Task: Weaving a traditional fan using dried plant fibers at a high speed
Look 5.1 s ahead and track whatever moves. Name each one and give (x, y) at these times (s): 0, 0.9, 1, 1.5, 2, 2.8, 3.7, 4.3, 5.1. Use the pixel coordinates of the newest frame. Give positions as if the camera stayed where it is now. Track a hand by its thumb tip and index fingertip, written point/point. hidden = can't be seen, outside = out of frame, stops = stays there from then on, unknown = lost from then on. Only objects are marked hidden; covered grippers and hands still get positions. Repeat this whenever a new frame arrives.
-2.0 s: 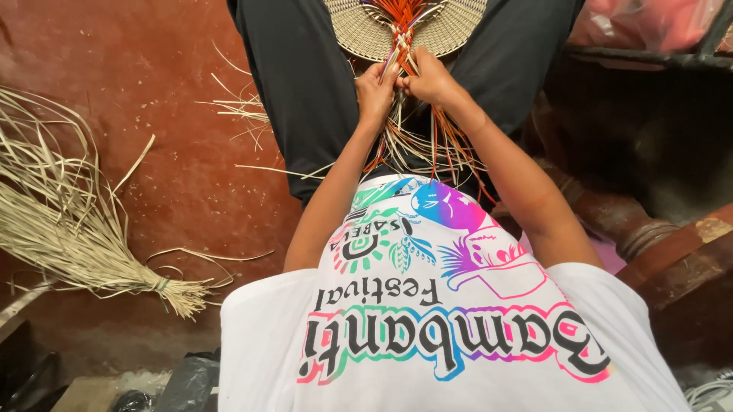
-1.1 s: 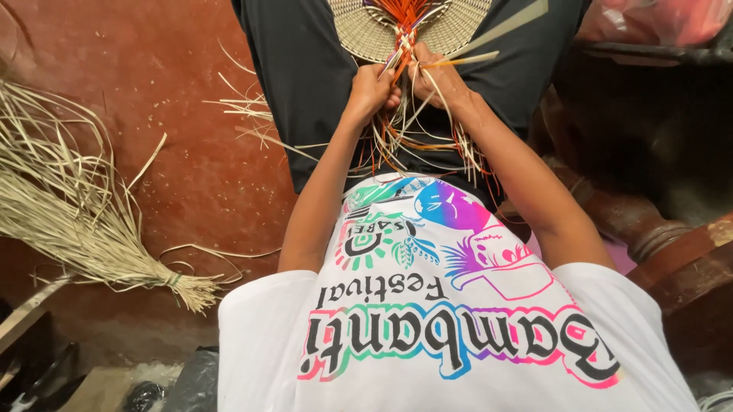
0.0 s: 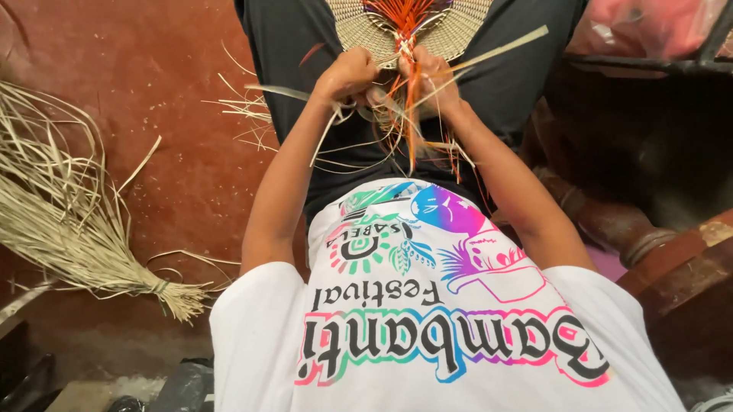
round woven fan with orange and natural fibers: (407, 21) (405, 26) (406, 27) (402, 31) (403, 33) (400, 22) (410, 3) outside (412, 15)
left hand: (372, 77)/(373, 83) (414, 109)/(408, 115) (421, 125)/(412, 129) (393, 72)/(381, 79) (394, 69)/(389, 76) (379, 67)/(384, 84) (399, 55)/(388, 71) (396, 66)/(391, 70) (393, 65)/(390, 66)
right hand: (402, 60)/(419, 70) (400, 65)/(406, 76) (403, 80)/(405, 70) (404, 86)/(394, 73) (406, 88)/(395, 76) (413, 93)/(410, 66) (415, 82)/(413, 55) (414, 95)/(409, 64) (418, 93)/(414, 60)

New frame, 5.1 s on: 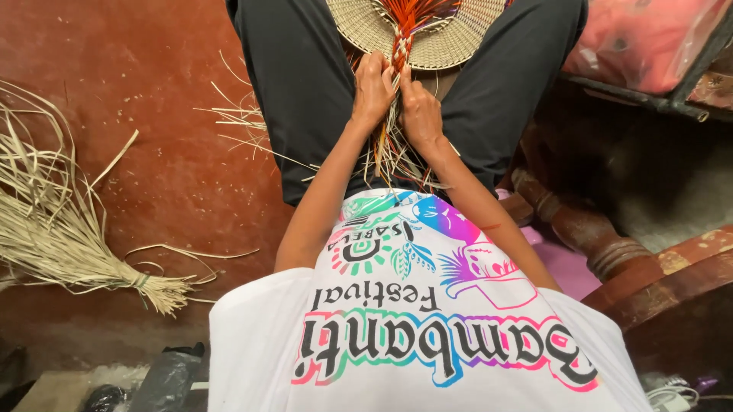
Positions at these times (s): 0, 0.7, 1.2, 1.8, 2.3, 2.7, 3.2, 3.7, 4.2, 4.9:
round woven fan with orange and natural fibers: (409, 21) (412, 15) (416, 10) (410, 13) (408, 15) (407, 20) (417, 18) (418, 15) (412, 15) outside
left hand: (387, 68)/(384, 70) (386, 63)/(384, 74) (409, 74)/(398, 82) (402, 69)/(403, 70) (397, 69)/(398, 73) (397, 68)/(399, 73) (395, 65)/(394, 74) (401, 64)/(402, 82) (401, 55)/(401, 77) (407, 70)/(402, 80)
right hand: (410, 99)/(408, 65) (417, 94)/(413, 65) (417, 91)/(411, 66) (419, 95)/(420, 64) (410, 74)/(408, 66) (403, 81)/(410, 74) (404, 57)/(411, 66) (417, 50)/(418, 51) (417, 63)/(413, 61) (406, 42)/(426, 64)

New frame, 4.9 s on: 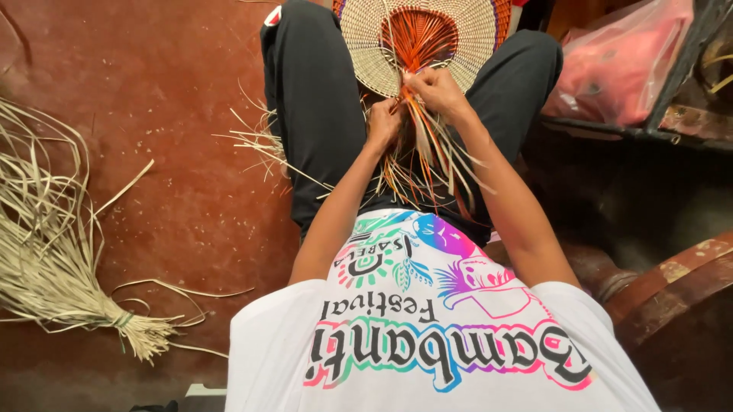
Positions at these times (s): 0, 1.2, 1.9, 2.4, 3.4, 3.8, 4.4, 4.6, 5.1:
round woven fan with orange and natural fibers: (419, 37) (414, 55) (415, 57) (411, 63) stops
right hand: (408, 77)/(425, 96) (430, 104)/(430, 106) (396, 137)/(394, 145) (409, 103)/(416, 105) (416, 108)/(413, 113) (410, 106)/(412, 110) (407, 104)/(417, 111) (408, 110)/(414, 113) (406, 103)/(415, 116)

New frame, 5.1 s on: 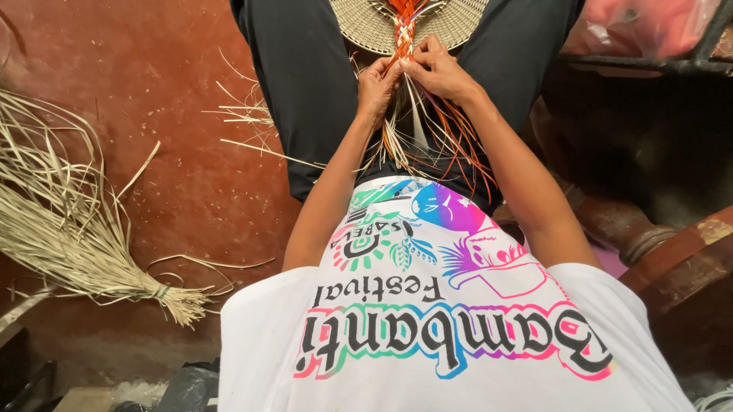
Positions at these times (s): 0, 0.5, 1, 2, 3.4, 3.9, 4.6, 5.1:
left hand: (402, 66)/(402, 65) (397, 66)/(401, 69) (402, 67)/(406, 75) (390, 57)/(388, 57) (410, 77)/(405, 72) (400, 32)/(384, 60) (401, 65)/(395, 68) (387, 52)/(380, 77)
right hand: (404, 65)/(417, 79) (409, 81)/(418, 76) (415, 76)/(414, 74) (406, 56)/(418, 50) (407, 51)/(414, 63) (409, 68)/(404, 53) (410, 77)/(409, 63) (416, 95)/(413, 66)

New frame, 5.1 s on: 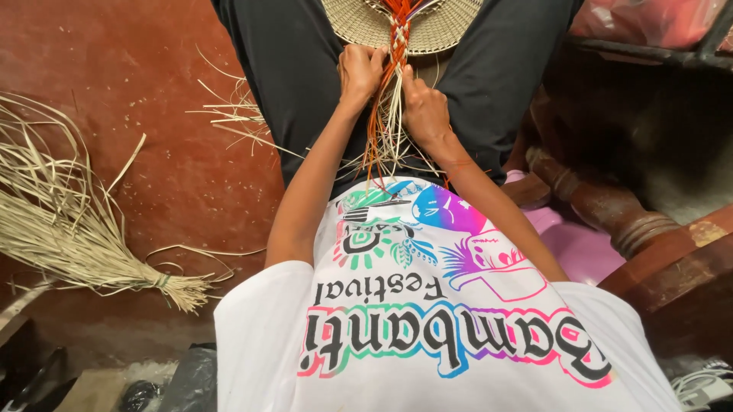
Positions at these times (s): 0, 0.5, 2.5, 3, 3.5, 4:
round woven fan with orange and natural fibers: (401, 17) (398, 5) (261, 38) (368, 31) (365, 42) (327, 29)
left hand: (382, 49)/(374, 77) (406, 56)/(393, 63) (222, 48)/(242, 63) (316, 106)/(326, 115) (312, 123)/(313, 148) (284, 92)/(288, 124)
right hand: (412, 95)/(409, 65) (402, 97)/(408, 91) outside (379, 63)/(284, 25) (383, 4)/outside (431, 2)/outside

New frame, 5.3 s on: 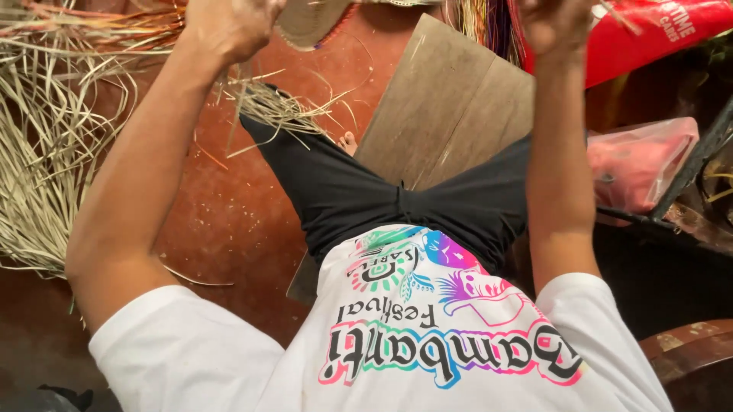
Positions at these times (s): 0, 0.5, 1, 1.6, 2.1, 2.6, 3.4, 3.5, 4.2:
round woven fan with orange and natural fibers: (304, 17) (277, 10) (298, 21) (442, 75) (431, 69) (427, 80) (439, 65) (432, 52) (431, 65)
left hand: outside/(269, 4) outside outside/(262, 26) (397, 117)/(386, 136) (399, 110)/(392, 136) (396, 136)/(381, 147) (224, 121)/(231, 123) (240, 141)/(247, 141) (304, 240)/(308, 243)

